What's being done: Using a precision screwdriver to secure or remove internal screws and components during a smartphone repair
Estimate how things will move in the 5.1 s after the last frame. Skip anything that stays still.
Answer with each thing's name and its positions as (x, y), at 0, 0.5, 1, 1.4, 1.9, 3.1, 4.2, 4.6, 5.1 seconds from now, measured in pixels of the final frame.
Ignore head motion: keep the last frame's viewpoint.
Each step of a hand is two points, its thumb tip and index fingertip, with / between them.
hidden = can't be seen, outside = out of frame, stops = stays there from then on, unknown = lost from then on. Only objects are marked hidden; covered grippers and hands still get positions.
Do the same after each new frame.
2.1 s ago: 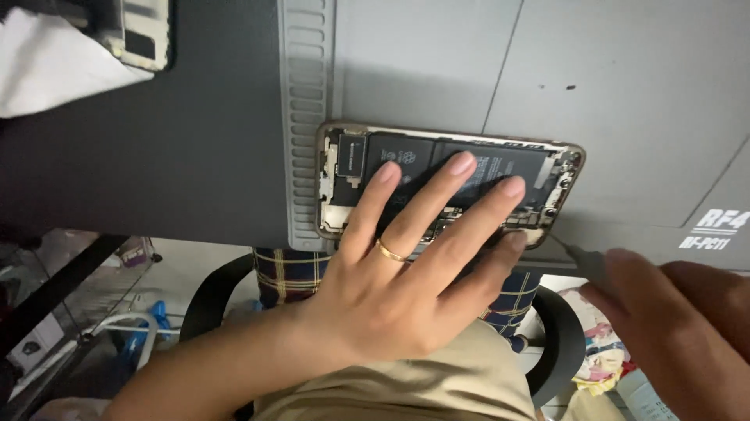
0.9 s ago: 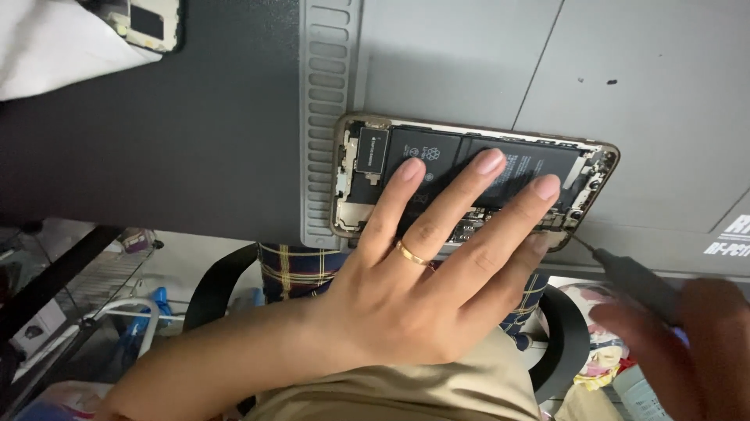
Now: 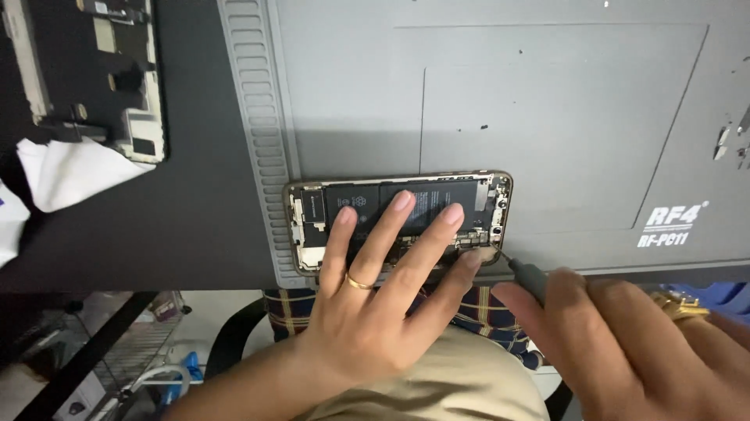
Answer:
gray precision screwdriver: (533, 280) (530, 275) (715, 70) (670, 47) (678, 187) (644, 282) (583, 317) (574, 314) (576, 313)
left hand: (480, 259)/(483, 247) (486, 266)/(495, 245) (498, 259)/(500, 249) (489, 263)/(492, 240) (488, 254)/(487, 245) (479, 258)/(491, 254) (488, 307)/(472, 296) (477, 295)/(467, 301) (470, 292)/(467, 299)
right hand: (496, 297)/(570, 310) (514, 297)/(551, 272) (697, 61)/(689, 45) (662, 32)/(658, 26) (719, 203)/(676, 194) (669, 291)/(638, 261) (574, 332)/(567, 297) (565, 328)/(560, 294) (570, 324)/(568, 293)

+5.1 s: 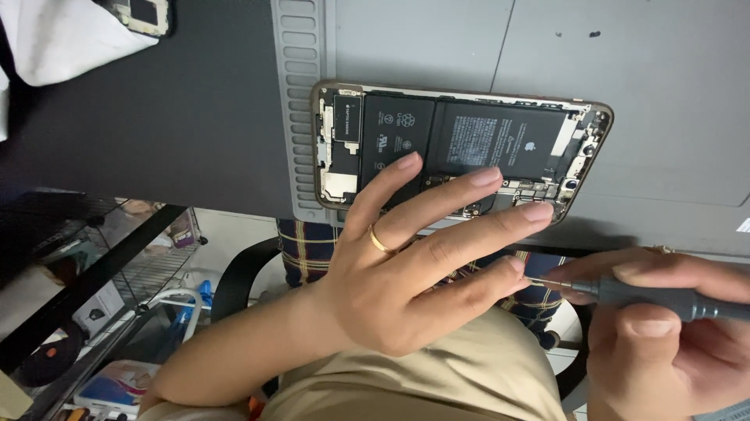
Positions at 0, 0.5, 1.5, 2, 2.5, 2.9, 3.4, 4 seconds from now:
gray precision screwdriver: (650, 299) (650, 301) (614, 287) (609, 283) (612, 283) (613, 283) (627, 283) (655, 239)
left hand: (524, 255)/(517, 263) (522, 255)/(517, 261) (499, 229)/(513, 208) (487, 233)/(509, 213) (489, 235)/(511, 210) (485, 231)/(511, 207) (478, 237)/(510, 206) (457, 256)/(493, 219)
right hand: (647, 311)/(638, 275) (640, 312)/(633, 274) (579, 255)/(578, 263) (596, 241)/(573, 253) (588, 243)/(572, 251) (584, 249)/(589, 238) (575, 258)/(593, 251) (630, 270)/(645, 234)

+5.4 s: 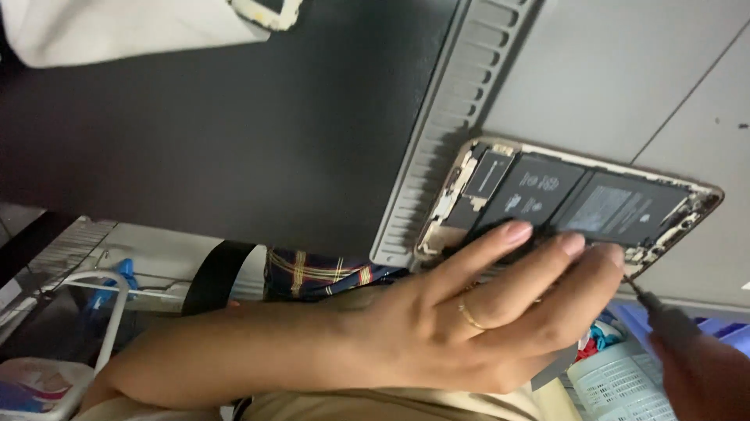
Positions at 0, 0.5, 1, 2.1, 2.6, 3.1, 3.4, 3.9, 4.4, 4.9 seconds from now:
gray precision screwdriver: hidden hidden (664, 340) (633, 324) (626, 323) (644, 323) (669, 335) (682, 338) (658, 331) (653, 321)
left hand: (611, 328)/(616, 249) (615, 290)/(622, 241) (610, 318)/(623, 259) (641, 284)/(630, 272) (639, 294)/(623, 280) (641, 303)/(630, 266) (645, 331)/(648, 256) (638, 344)/(690, 252) (652, 297)/(669, 259) (649, 301)/(671, 260)

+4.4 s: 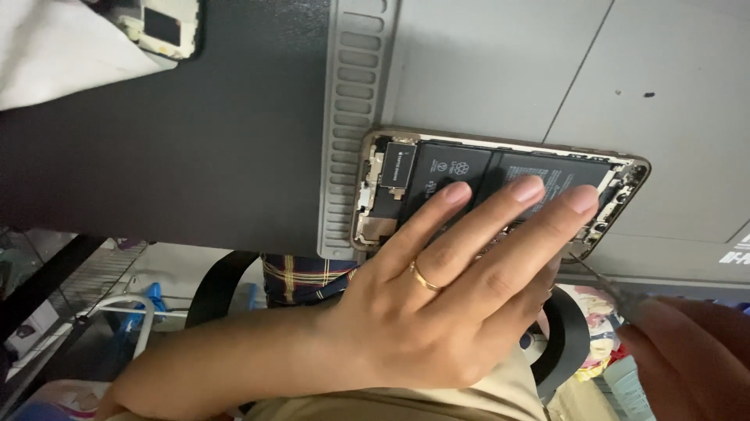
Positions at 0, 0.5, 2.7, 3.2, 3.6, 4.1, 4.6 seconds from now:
gray precision screwdriver: (635, 308) (619, 296) hidden (659, 295) (656, 296) (652, 297) (650, 298)
left hand: (558, 258)/(579, 223) (553, 261)/(580, 223) (568, 261)/(586, 229) (553, 276)/(560, 264) (569, 267)/(601, 216) (571, 271)/(593, 225) (578, 264)/(590, 221)
right hand: (632, 336)/(627, 323) (604, 324)/(613, 294) unknown

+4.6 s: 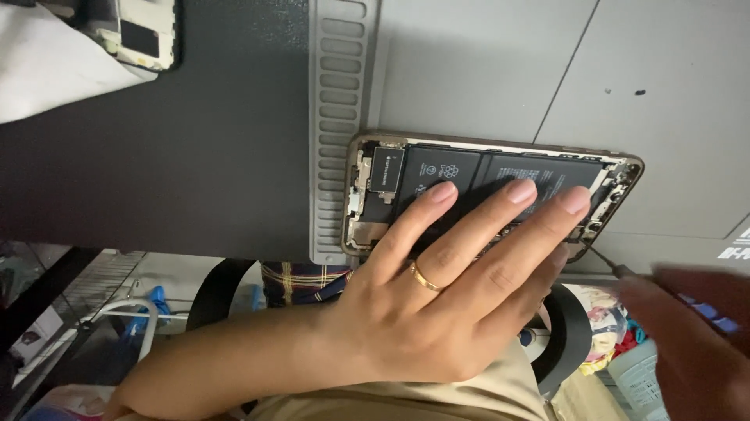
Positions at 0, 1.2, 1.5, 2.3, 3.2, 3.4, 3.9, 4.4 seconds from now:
gray precision screwdriver: (647, 292) (715, 256) (748, 239) (749, 391) (683, 364) (679, 362) (682, 357) (699, 319)
left hand: (566, 262)/(577, 218) (578, 279)/(593, 252) (589, 302)/(608, 261) (601, 291)/(612, 270) (584, 330)/(560, 305) (577, 307)/(559, 300) (583, 309)/(570, 292) (580, 281)/(603, 255)

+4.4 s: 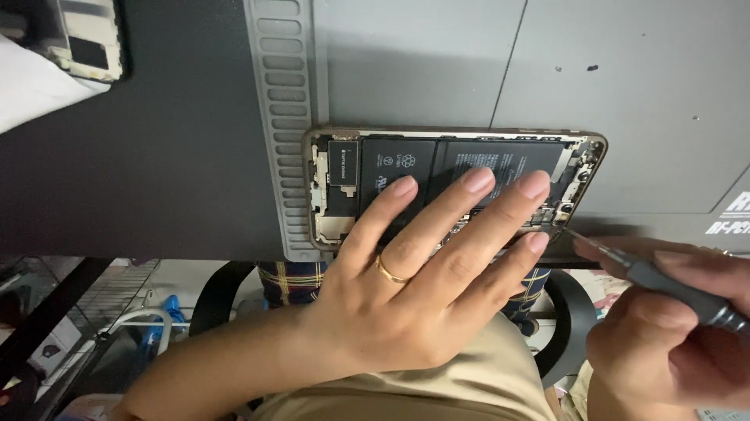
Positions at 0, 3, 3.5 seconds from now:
gray precision screwdriver: (670, 288) (618, 271) (611, 271)
left hand: (537, 254)/(549, 225) (535, 241)/(535, 215) (541, 242)/(546, 212)
right hand: (685, 279)/(660, 266) (605, 292)/(602, 285) (585, 285)/(629, 285)

